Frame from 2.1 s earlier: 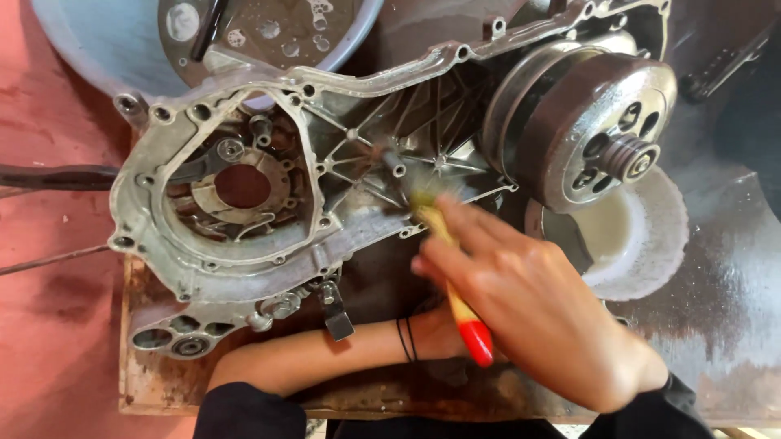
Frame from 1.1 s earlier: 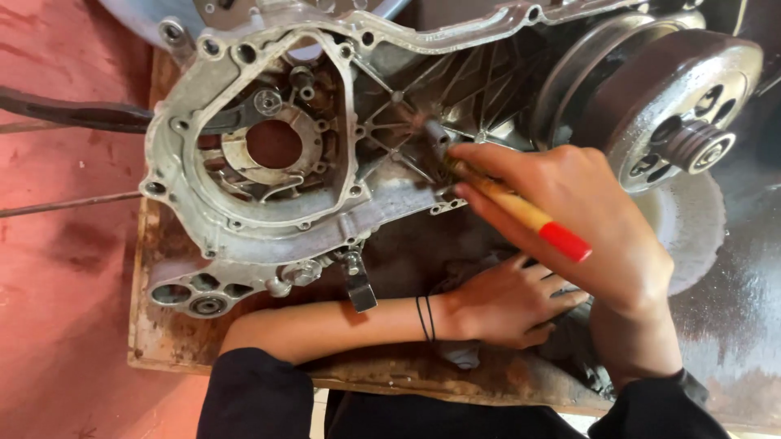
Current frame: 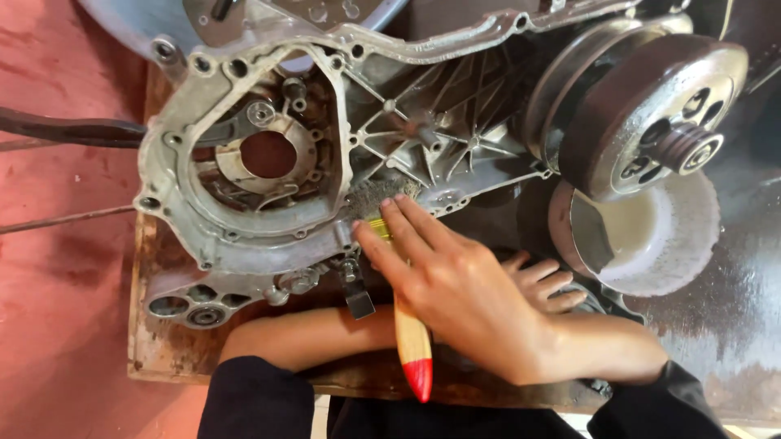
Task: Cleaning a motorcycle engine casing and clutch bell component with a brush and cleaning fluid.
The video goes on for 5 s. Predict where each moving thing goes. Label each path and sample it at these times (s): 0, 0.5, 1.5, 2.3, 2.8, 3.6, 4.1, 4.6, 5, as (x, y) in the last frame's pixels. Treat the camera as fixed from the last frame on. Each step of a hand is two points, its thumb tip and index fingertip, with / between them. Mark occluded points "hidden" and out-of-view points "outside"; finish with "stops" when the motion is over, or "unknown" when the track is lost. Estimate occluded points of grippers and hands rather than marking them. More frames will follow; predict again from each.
wooden paintbrush with red tip: (403, 287) (438, 255) (420, 290) (474, 257) (484, 275) (501, 279) (525, 251) (570, 234) (586, 230)
left hand: (540, 328)/(577, 295) (467, 306)/(490, 282) (452, 325)/(473, 304) (544, 319)/(571, 292) (549, 315)/(578, 289) (562, 332)/(578, 309) (556, 329)/(554, 318) (542, 330)/(566, 293) (539, 331)/(567, 291)
right hand: (418, 260)/(368, 216) (425, 243)/(388, 191) (441, 257)/(382, 204) (474, 246)/(440, 194) (513, 249)/(464, 199) (468, 293)/(472, 214) (511, 242)/(529, 211) (554, 227)/(563, 216) (572, 217)/(580, 216)

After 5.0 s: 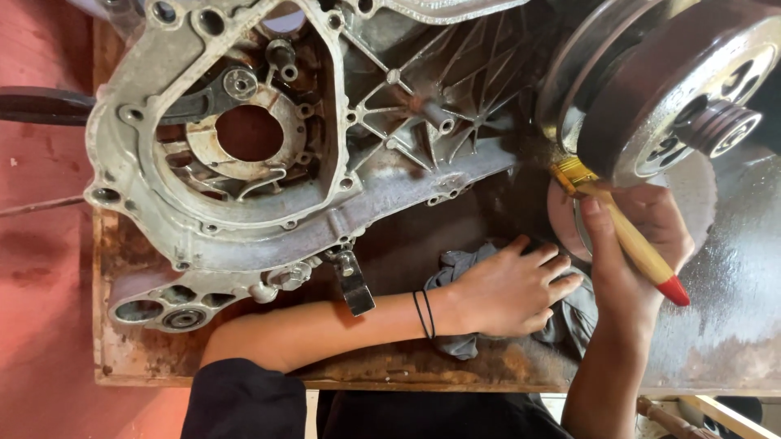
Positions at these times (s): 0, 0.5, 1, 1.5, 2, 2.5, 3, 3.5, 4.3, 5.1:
wooden paintbrush with red tip: (607, 211) (599, 223) (678, 228) (690, 225) (627, 242) (613, 237) (618, 237) (604, 261) (586, 258) (675, 252)
left hand: (548, 314)/(576, 273) (549, 313)/(576, 274) (551, 320)/(584, 277) (556, 324)/(593, 283) (559, 324)/(587, 284) (546, 325)/(555, 286) (552, 323)/(562, 290) (543, 321)/(546, 294) (535, 315)/(557, 284) (553, 321)/(580, 278)
right hand: (593, 197)/(600, 196) (588, 205)/(590, 195) (648, 205)/(652, 190) (656, 203)/(661, 188) (611, 225)/(612, 211) (582, 230)/(588, 214) (599, 220)/(608, 199) (594, 233)/(598, 216) (586, 244)/(591, 226) (666, 225)/(671, 203)

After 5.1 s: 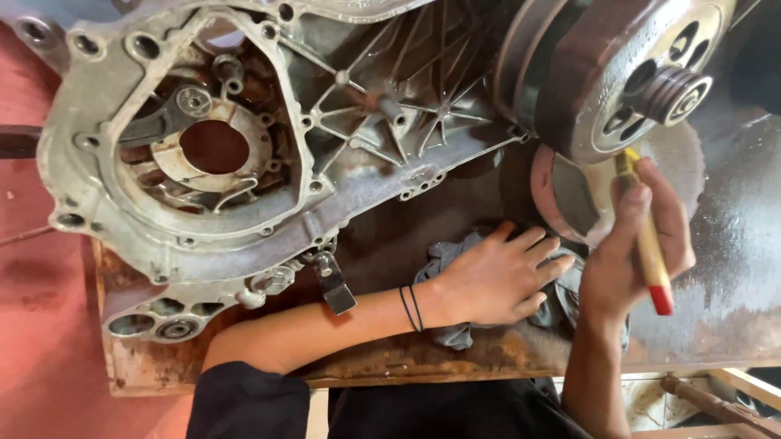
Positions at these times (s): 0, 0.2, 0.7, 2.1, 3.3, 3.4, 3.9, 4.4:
wooden paintbrush with red tip: (642, 219) (574, 248) (567, 247) (603, 226) (686, 203) (621, 192) (614, 188) (605, 189)
left hand: (540, 303)/(563, 257) (531, 302)/(548, 263) (532, 297)/(543, 261) (535, 296)/(558, 252) stops
right hand: (629, 194)/(632, 171) (579, 225)/(574, 204) (576, 217)/(572, 194) (597, 210)/(586, 193) (691, 224)/(675, 199) (625, 214)/(621, 178) (621, 215)/(641, 172) (629, 212)/(636, 187)

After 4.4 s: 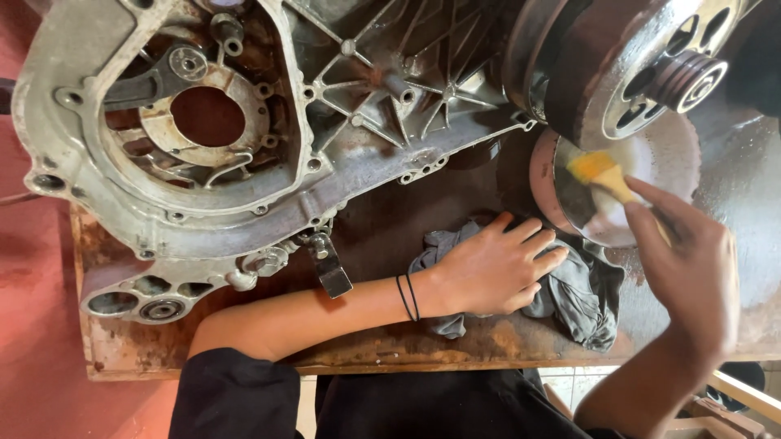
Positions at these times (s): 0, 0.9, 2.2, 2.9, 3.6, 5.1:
wooden paintbrush with red tip: (616, 183) (703, 206) (514, 156) (626, 178) (542, 211) (567, 202)
metal clutch bell and pulley assembly: (628, 54) (628, 54) (628, 54) (628, 54) (659, 49) (651, 56)
left hand: (531, 288)/(559, 245) (533, 291)/(560, 247) (549, 276)/(544, 261) (539, 296)/(559, 256) outside/(751, 10) (529, 200)/(496, 137)
right hand: (640, 207)/(648, 182) (694, 242)/(707, 209) (536, 189)/(494, 207) (636, 208)/(600, 215) (539, 233)/(510, 243) (582, 228)/(550, 246)

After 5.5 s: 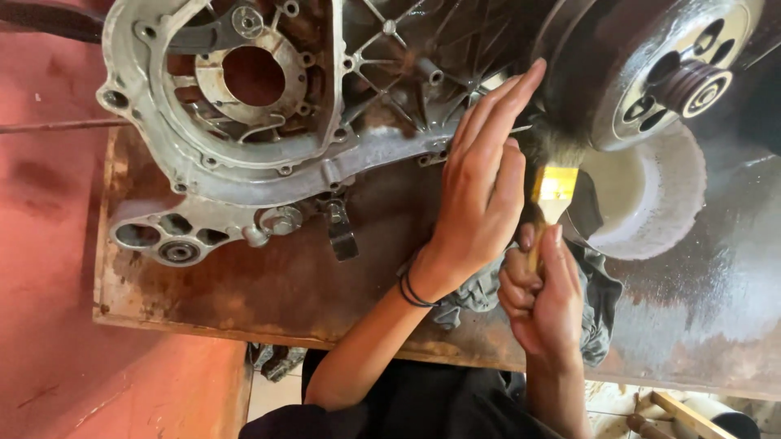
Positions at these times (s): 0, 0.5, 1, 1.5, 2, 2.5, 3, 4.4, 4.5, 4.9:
wooden paintbrush with red tip: (552, 205) (557, 195) (550, 193) (559, 187) (568, 186) (556, 179) (533, 187) (545, 181) (537, 177) (547, 178)
metal clutch bell and pulley assembly: (647, 59) (650, 55) (665, 51) (666, 59) (665, 59) (656, 49) (639, 46) (647, 52) (638, 54) (650, 47)
left hand: (505, 144)/(530, 80) (513, 112)/(512, 43) (523, 114)/(504, 29) (566, 102)/(537, 26) (557, 45)/outside (558, 6)/(554, 3) (523, 26)/(532, 6) (556, 10)/(552, 22) (529, 10)/(540, 16) (524, 10)/(534, 44)
right hand: (558, 230)/(528, 243) (569, 216)/(535, 231) (561, 212)/(528, 232) (567, 206)/(538, 227) (574, 206)/(539, 224) (567, 202)/(536, 220) (543, 206)/(513, 224) (546, 205)/(517, 224) (549, 195)/(523, 216) (555, 200)/(527, 222)

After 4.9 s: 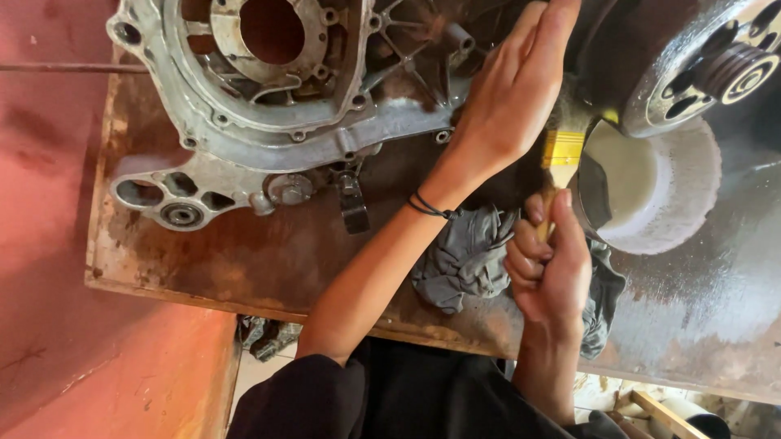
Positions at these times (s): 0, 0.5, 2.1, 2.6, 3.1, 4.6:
wooden paintbrush with red tip: (559, 173) (527, 178) hidden outside outside outside
metal clutch bell and pulley assembly: (677, 44) (675, 43) (688, 64) (688, 64) (688, 64) (712, 70)
left hand: outside/(558, 35) (561, 17)/(567, 29) (564, 141)/(530, 31) (514, 256)/(550, 212) (546, 268)/(589, 237) (681, 131)/outside
right hand: (566, 196)/(536, 217) (538, 184)/(518, 206) unknown

